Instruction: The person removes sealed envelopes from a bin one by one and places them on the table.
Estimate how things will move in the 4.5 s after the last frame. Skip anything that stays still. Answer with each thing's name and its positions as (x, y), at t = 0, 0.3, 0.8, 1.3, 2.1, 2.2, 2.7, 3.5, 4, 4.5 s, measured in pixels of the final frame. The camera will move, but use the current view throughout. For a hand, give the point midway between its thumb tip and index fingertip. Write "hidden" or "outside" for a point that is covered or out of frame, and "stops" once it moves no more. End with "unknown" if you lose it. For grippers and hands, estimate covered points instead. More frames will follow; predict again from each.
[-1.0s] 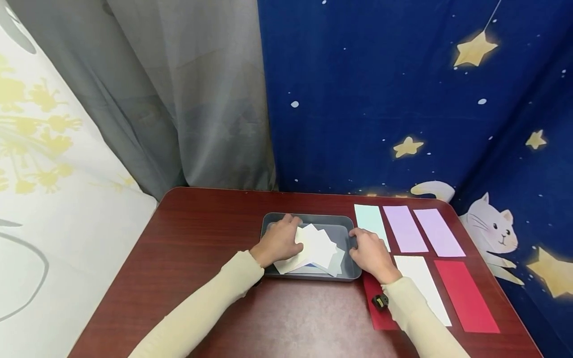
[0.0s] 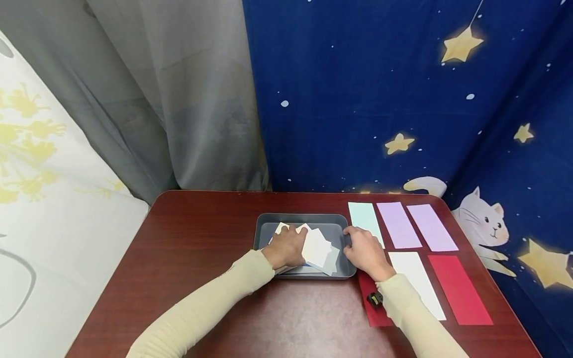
cream envelope: (302, 244) (298, 245) (294, 245) (295, 245) (296, 246) (297, 244) (291, 236) (270, 228) (257, 221) (244, 216)
left hand: (297, 249) (297, 249) (297, 249) (295, 250) (299, 244) (299, 243) (296, 232) (274, 222) (258, 213) (244, 204)

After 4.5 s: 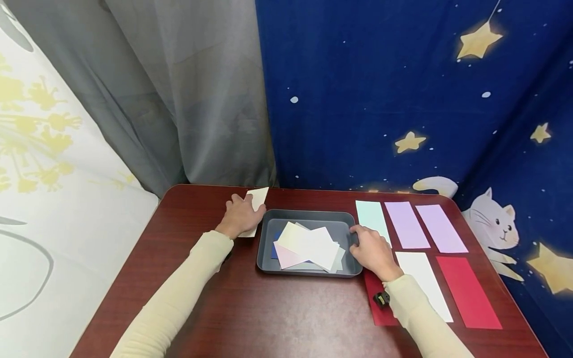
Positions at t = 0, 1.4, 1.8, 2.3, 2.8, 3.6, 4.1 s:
cream envelope: (251, 212) (244, 220) stops
left hand: (251, 200) (247, 211) (245, 205) (273, 208) (311, 232) (315, 257) (316, 259)

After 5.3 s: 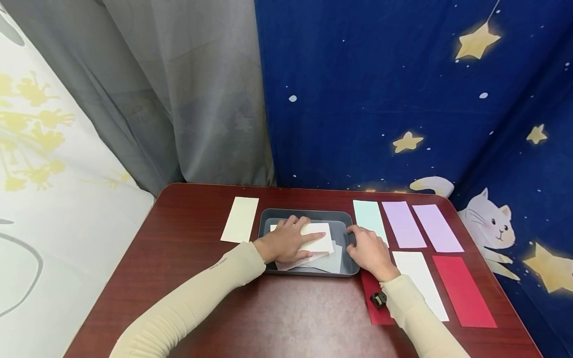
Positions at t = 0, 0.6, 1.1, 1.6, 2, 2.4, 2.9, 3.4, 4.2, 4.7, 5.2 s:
cream envelope: (302, 238) (289, 228) (277, 217) (259, 212) (243, 210) (225, 208) (211, 213) (206, 217) stops
left hand: (314, 245) (304, 231) (287, 219) (266, 210) (250, 204) (231, 200) (215, 202) (210, 206) (214, 203) (244, 199) (273, 207)

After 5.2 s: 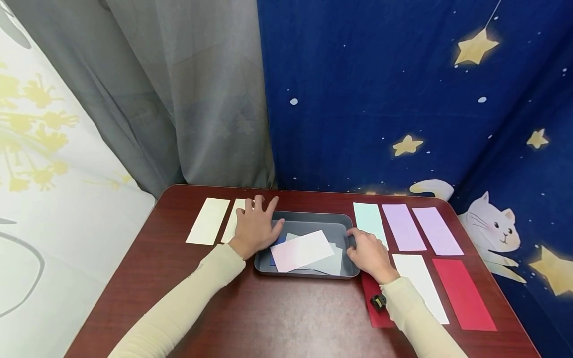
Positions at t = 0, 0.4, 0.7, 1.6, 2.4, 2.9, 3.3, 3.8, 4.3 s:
left hand: (274, 209) (290, 221) (304, 234) (314, 254) (312, 255) stops

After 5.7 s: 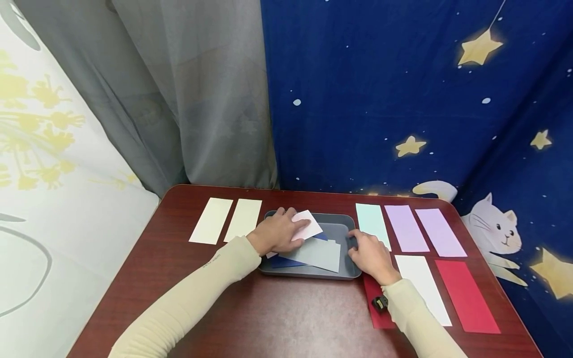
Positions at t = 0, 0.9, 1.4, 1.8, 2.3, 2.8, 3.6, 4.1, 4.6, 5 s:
pale pink envelope: (292, 233) (262, 223) (242, 218) (226, 218) (209, 214) (195, 215) (177, 219) (175, 223) stops
left hand: (301, 232) (270, 217) (250, 209) (234, 208) (217, 206) (203, 206) (181, 209) (179, 213) (181, 210) (204, 203)

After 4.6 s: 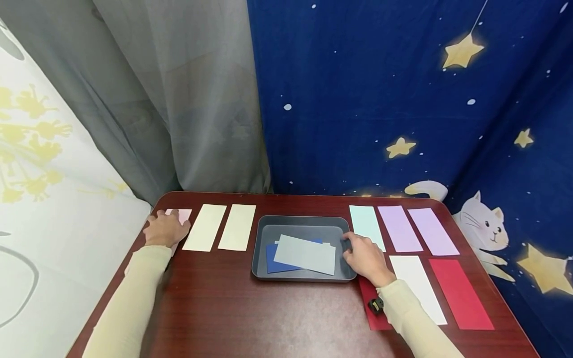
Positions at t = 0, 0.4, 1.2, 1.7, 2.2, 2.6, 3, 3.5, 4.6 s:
left hand: (174, 217) (198, 209) (258, 221) (285, 242) (298, 254) (303, 256) (304, 259) (302, 259) (295, 249)

